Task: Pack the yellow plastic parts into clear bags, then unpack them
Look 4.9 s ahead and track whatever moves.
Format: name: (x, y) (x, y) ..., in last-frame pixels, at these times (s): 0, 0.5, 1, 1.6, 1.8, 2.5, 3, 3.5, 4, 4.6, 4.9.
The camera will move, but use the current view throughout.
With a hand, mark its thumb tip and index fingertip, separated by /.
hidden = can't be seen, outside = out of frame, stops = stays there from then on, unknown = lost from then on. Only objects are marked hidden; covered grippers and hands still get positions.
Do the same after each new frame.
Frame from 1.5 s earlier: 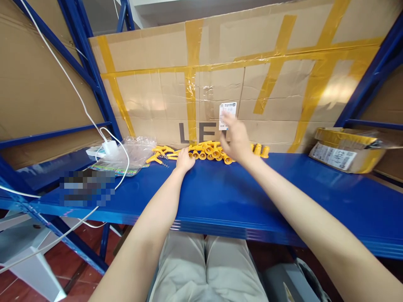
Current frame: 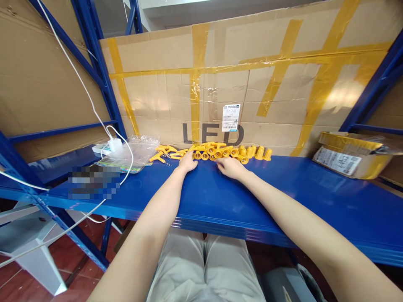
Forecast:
yellow plastic corkscrew sleeve: hidden hidden hidden (254, 152) (255, 138) (227, 164) (227, 165) (225, 163) (223, 161) (220, 160) (219, 160)
yellow T-handle corkscrew: (157, 157) (157, 157) (157, 157) (157, 157) (157, 157) (156, 158) (174, 139) (196, 156) (196, 157) (199, 160) (199, 160)
left hand: (196, 161)/(194, 150) (191, 156)/(191, 152) (192, 156)/(192, 153) (192, 156)/(193, 153) (193, 158)/(193, 152) (159, 161)/(164, 157) (170, 143)/(173, 138) (194, 158)/(198, 154) (195, 158)/(198, 154) (199, 163)/(200, 159) (199, 163)/(199, 159)
right hand: (219, 162)/(214, 161) (257, 155)/(251, 143) (250, 155)/(238, 148) (250, 156)/(250, 153) (249, 138)/(254, 138) (224, 165)/(230, 164) (227, 170)/(226, 167) (226, 167)/(226, 164) (224, 165)/(222, 160) (221, 167)/(219, 156) (220, 155)/(223, 169)

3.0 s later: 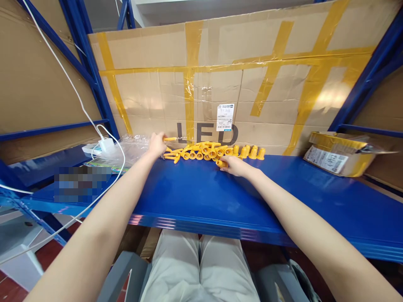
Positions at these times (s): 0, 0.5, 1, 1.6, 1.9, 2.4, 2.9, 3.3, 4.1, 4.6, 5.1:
yellow plastic corkscrew sleeve: (222, 164) (219, 162) (218, 161) (214, 160) stops
yellow T-handle corkscrew: (167, 138) (190, 156) (190, 157) (193, 160) stops
left hand: (164, 143)/(167, 138) (188, 158)/(192, 154) (189, 158)/(192, 154) (193, 163)/(194, 159) (193, 163)/(194, 159) (195, 164)/(196, 160) (194, 163)/(195, 159) (195, 163)/(196, 158) (198, 163)/(194, 158) stops
right hand: (221, 169)/(221, 167) (220, 167)/(221, 163) (218, 165)/(216, 160) (215, 167)/(213, 156) (214, 155)/(217, 168) (219, 149)/(218, 170) (215, 156)/(218, 164) (215, 151)/(218, 165) (213, 159)/(215, 159) (214, 153)/(215, 161) (215, 150)/(216, 162)

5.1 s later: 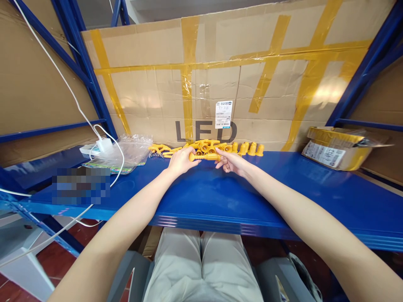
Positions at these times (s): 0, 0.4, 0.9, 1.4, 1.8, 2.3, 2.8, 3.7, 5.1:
yellow plastic corkscrew sleeve: (212, 157) (215, 154) (231, 128) (209, 142) (212, 142) stops
yellow T-handle corkscrew: (193, 157) (197, 155) (213, 128) (199, 142) hidden hidden hidden hidden hidden
yellow plastic corkscrew sleeve: (242, 148) (242, 148) (242, 148) (242, 148) (241, 148) (240, 147) (237, 144) (247, 158) (244, 148)
yellow T-handle corkscrew: hidden hidden hidden hidden hidden hidden hidden (158, 151) (178, 151)
left hand: (199, 161)/(195, 155) (202, 164)/(201, 140) (190, 155)/(191, 151) (191, 156)/(194, 155) (192, 157)/(194, 156) (192, 157)/(194, 158) (192, 158)/(195, 158) (163, 152)/(162, 146) (180, 151)/(183, 150)
right hand: (214, 148)/(215, 159) (218, 149)/(215, 152) (227, 126)/(230, 128) (208, 144)/(211, 143) (237, 141)/(235, 136) (241, 150)/(234, 145) (241, 142)/(240, 141) (239, 165)/(247, 162) (241, 152)/(243, 149)

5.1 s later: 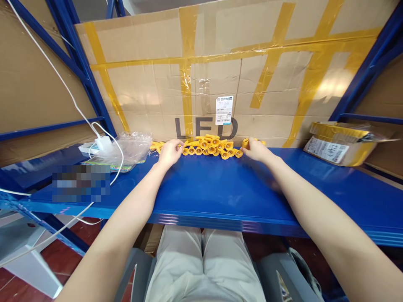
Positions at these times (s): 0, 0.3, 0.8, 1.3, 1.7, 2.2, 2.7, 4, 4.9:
yellow plastic corkscrew sleeve: (246, 144) (240, 142) (232, 147) (228, 150) (221, 145) (220, 153) (215, 158) (212, 155) (212, 155)
yellow T-handle corkscrew: (178, 148) (183, 157) (179, 161) (185, 156) (187, 155) (188, 157) (192, 158) stops
left hand: (180, 148)/(184, 147) (190, 159)/(192, 156) (173, 165)/(178, 155) (185, 163)/(186, 155) (189, 163)/(189, 154) (189, 164)/(189, 155) (190, 164)/(194, 157) (191, 162)/(193, 156) (196, 160)/(194, 154)
right hand: (242, 149)/(245, 146) (239, 147)/(239, 143) (230, 151)/(229, 147) (230, 154)/(226, 148) (223, 150)/(221, 144) (221, 158)/(219, 151) (216, 163)/(213, 157) (213, 149)/(216, 158) (213, 148)/(216, 156)

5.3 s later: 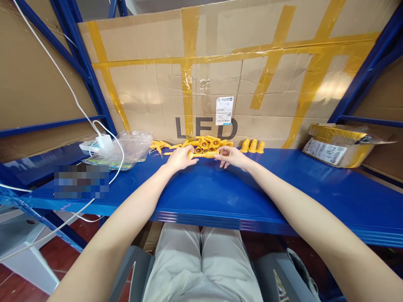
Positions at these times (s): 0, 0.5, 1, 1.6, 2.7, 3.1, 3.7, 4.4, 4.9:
right hand: (212, 157)/(217, 153) (212, 151)/(217, 159) (211, 154)/(215, 156) (211, 155)/(215, 158) (210, 162)/(209, 158) (210, 162)/(212, 165) (208, 162)/(214, 165) (209, 162)/(214, 164) (209, 162)/(208, 157)

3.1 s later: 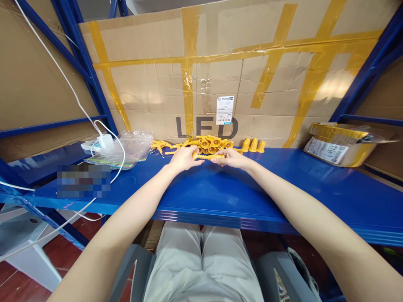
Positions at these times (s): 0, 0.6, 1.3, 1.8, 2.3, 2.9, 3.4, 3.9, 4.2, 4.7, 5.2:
yellow plastic corkscrew sleeve: (215, 157) (215, 157) (215, 156) (215, 157) (215, 157) (214, 155) (228, 128) (213, 139) hidden hidden hidden
yellow T-handle corkscrew: (197, 156) (197, 156) (197, 155) (196, 155) (196, 154) (195, 153) (210, 127) (201, 136) (206, 136) stops
left hand: (203, 161)/(197, 155) (203, 161)/(197, 154) (204, 161)/(198, 153) (204, 161)/(198, 152) (204, 160)/(198, 153) (203, 159)/(198, 149) (194, 149)/(193, 136) (193, 151)/(194, 141) (193, 151)/(195, 142) (193, 151)/(195, 145) (190, 150)/(191, 146)
right hand: (210, 161)/(213, 164) (209, 161)/(215, 164) (209, 162)/(215, 163) (209, 162)/(209, 157) (209, 162)/(214, 162) (211, 157)/(210, 156) (217, 130)/(221, 127) (202, 143)/(201, 141) (218, 129)/(216, 124) (245, 149)/(242, 142) unknown

